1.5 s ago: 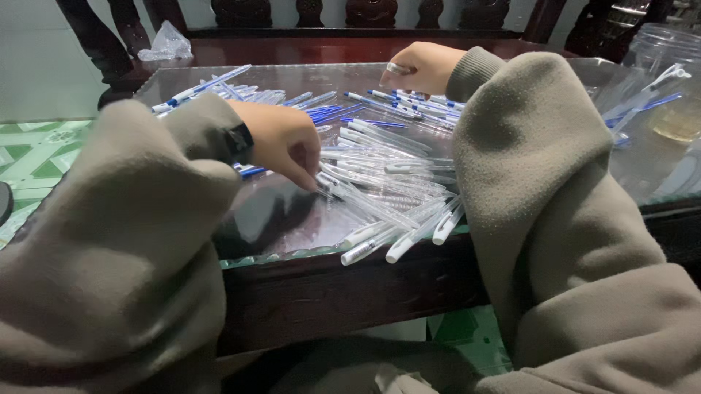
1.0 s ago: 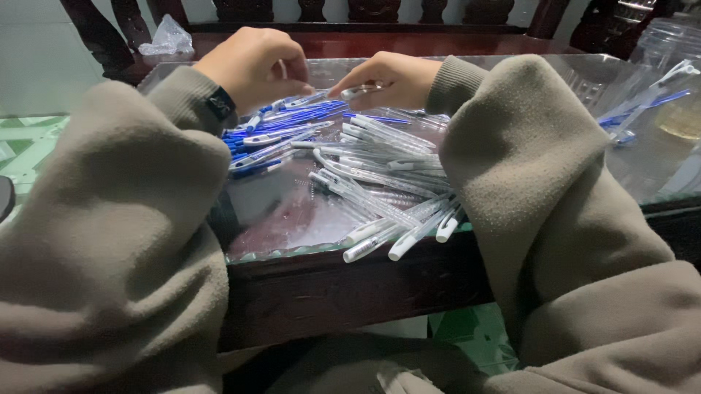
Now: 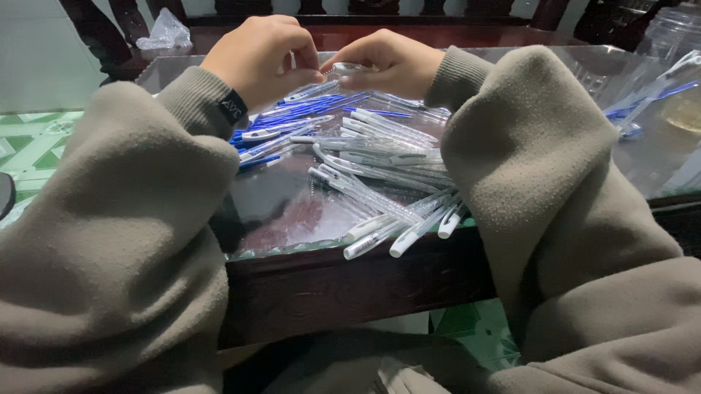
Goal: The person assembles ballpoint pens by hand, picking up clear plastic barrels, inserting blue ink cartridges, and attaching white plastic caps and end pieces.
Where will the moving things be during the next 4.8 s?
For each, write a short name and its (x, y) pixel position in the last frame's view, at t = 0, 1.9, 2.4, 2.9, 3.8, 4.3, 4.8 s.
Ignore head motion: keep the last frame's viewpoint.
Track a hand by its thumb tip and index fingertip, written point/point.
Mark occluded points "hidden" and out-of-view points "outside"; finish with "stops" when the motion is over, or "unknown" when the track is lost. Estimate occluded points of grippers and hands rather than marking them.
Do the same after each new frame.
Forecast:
clear pen barrel with white clip: (350, 69) (425, 108) (415, 96) (387, 74) (358, 32) (360, 38) hidden
thin blue ink cartridge: (378, 112) (378, 112) (378, 112) (378, 112) (338, 94) (330, 87) hidden
right hand: (338, 84)/(318, 77) (409, 127)/(407, 119) (402, 109)/(401, 98) (376, 86)/(378, 82) (333, 44)/(320, 38) (337, 46)/(321, 42) (320, 53)/(304, 43)

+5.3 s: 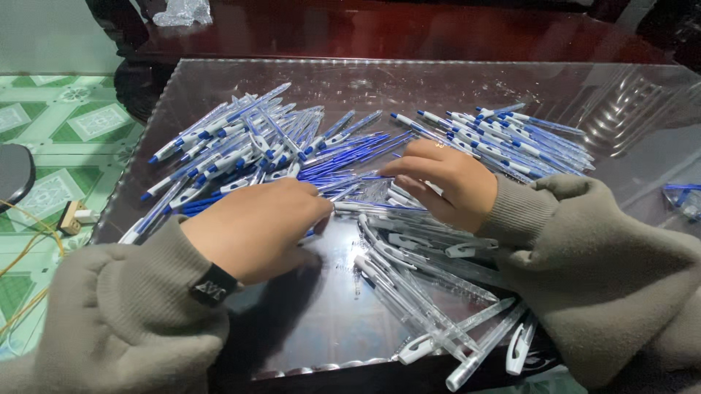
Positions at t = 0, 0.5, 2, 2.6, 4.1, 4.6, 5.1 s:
clear pen barrel with white clip: hidden hidden (384, 177) (399, 180) (542, 109) (544, 124) (544, 124)
blue pen plunger: hidden hidden (357, 187) (378, 181) (525, 99) hidden hidden
left hand: (313, 265)/(311, 236) (305, 236)/(304, 211) (341, 184)/(330, 182) (389, 195)/(345, 197) unknown
right hand: (400, 180)/(381, 175) (392, 192)/(378, 193) (401, 186)/(377, 175) (401, 187)/(395, 167) (535, 121)/(532, 107) (535, 113)/(534, 114) (610, 67)/(594, 59)

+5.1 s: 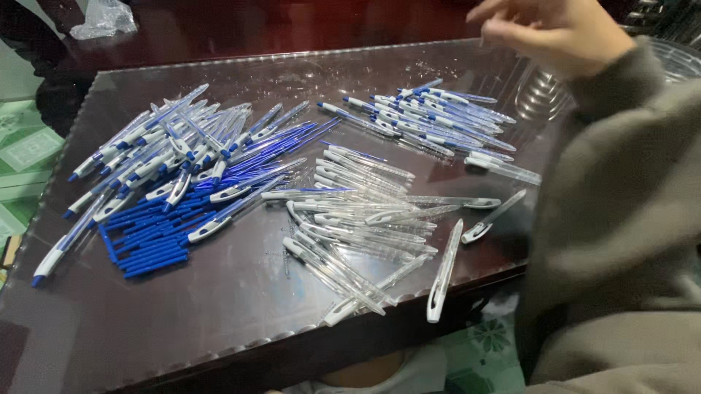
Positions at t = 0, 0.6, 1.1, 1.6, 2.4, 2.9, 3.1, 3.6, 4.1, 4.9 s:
clear pen barrel with white clip: (445, 270) (449, 287) hidden hidden hidden hidden hidden hidden hidden hidden
clear pen barrel with white clip: (455, 201) (424, 171) hidden hidden hidden hidden hidden hidden hidden hidden
clear pen barrel with white clip: (370, 162) hidden hidden (358, 144) (358, 132) (358, 133) (356, 126) (350, 145) (354, 121) (364, 83)
thin blue ink cartridge: (359, 152) (359, 152) (359, 152) (359, 152) (359, 152) hidden hidden hidden (289, 136) (296, 116)
right hand: (485, 40)/(474, 33) (453, 293)/(440, 274) (409, 156)/(404, 150) (361, 159)/(360, 143) (359, 154)/(364, 144) (361, 152)/(366, 141) (355, 143)/(359, 131) (329, 162)/(333, 154) (337, 131)/(333, 121) (350, 89)/(352, 94)

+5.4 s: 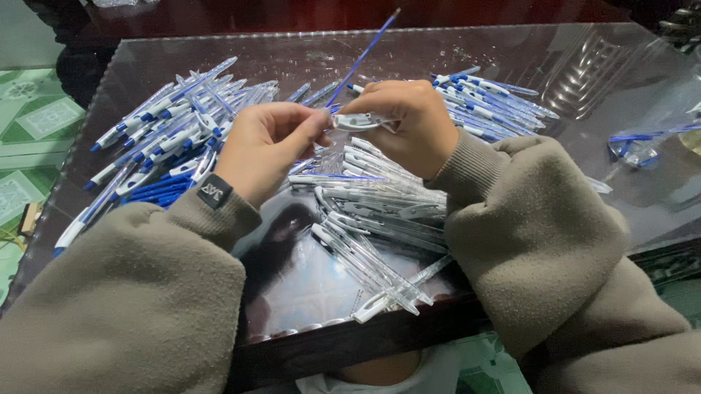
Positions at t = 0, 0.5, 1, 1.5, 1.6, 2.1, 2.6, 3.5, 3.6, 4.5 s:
clear pen barrel with white clip: (367, 121) (391, 193) (412, 236) (383, 182) (379, 184) (369, 136) (368, 139) (344, 142) (344, 145) (342, 159)
thin blue ink cartridge: (361, 59) (379, 124) (399, 197) (392, 159) (387, 174) (380, 120) (334, 148) (346, 104) (352, 106) (378, 120)
left hand: (329, 116)/(333, 124) (349, 176)/(360, 177) (320, 224)/(333, 235) (324, 194)/(334, 206) (324, 195)/(334, 205) (320, 158)/(333, 175) (291, 162)/(292, 178) (284, 138)/(294, 142) (289, 142)/(298, 148) (301, 156)/(311, 158)
right hand: (349, 119)/(336, 116) (383, 191)/(368, 173) (356, 230)/(353, 213) (360, 197)/(355, 173) (350, 196)/(343, 163) (327, 160)/(332, 152) (336, 160)/(338, 151) (332, 146)/(329, 134) (332, 154)/(327, 140) (326, 168)/(323, 150)

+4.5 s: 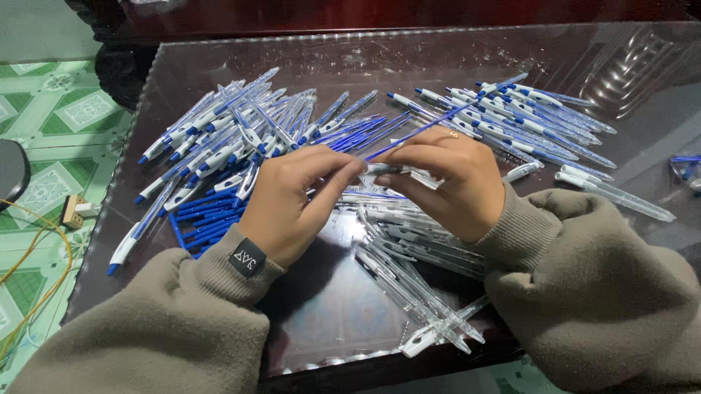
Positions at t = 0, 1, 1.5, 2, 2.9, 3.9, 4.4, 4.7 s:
clear pen barrel with white clip: (396, 170) (440, 136) hidden hidden hidden hidden (387, 178) (390, 179)
blue pen plunger: hidden hidden hidden hidden hidden (331, 177) (354, 189) (356, 188)
left hand: (357, 169)/(365, 169) (297, 124)/(296, 130) (290, 180)/(279, 169) (280, 188)/(274, 173) (247, 180)/(246, 178) (303, 183)/(301, 177) (346, 193)/(345, 189) (335, 178)/(344, 184)
right hand: (379, 179)/(376, 160) (403, 147)/(394, 129) (391, 169)/(366, 157) (390, 173)/(365, 162) (392, 177)/(363, 171) (389, 176)/(361, 165) (384, 192)/(362, 168) (374, 205)/(361, 175)

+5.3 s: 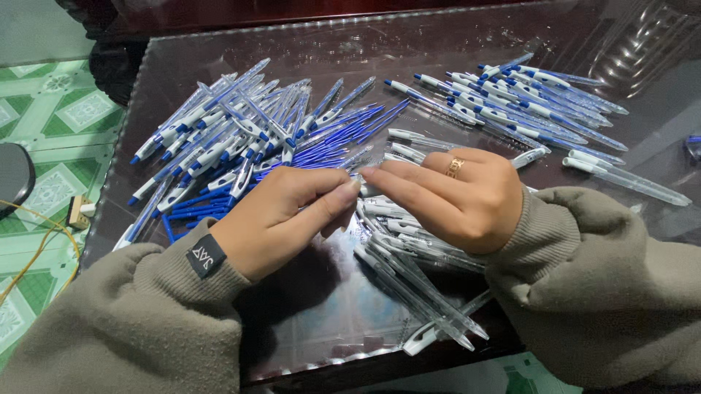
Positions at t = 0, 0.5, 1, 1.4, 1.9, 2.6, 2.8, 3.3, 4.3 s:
clear pen barrel with white clip: (370, 188) (478, 95) (507, 80) (517, 93) (517, 93) hidden hidden hidden hidden
blue pen plunger: (394, 122) (423, 79) (481, 73) (479, 81) hidden hidden hidden hidden hidden
clear pen barrel with white clip: (433, 142) (433, 142) (433, 142) (433, 142) (428, 145) (407, 106) (364, 152) (367, 146) (368, 131)
left hand: (355, 188)/(333, 228) (328, 165)/(330, 175) (331, 190)/(325, 193) (330, 192)/(321, 192) (322, 190)/(319, 190) (325, 173)/(327, 167) (366, 187)/(365, 172) (333, 147)/(341, 141) (312, 165)/(302, 161)
right hand: (401, 189)/(370, 173) (443, 99)/(439, 79) (490, 88)/(477, 73) (482, 97)/(474, 71) (441, 149)/(442, 139) (410, 124)/(414, 113) (374, 165)/(379, 161) (388, 153)/(370, 145) (389, 142)/(365, 144)

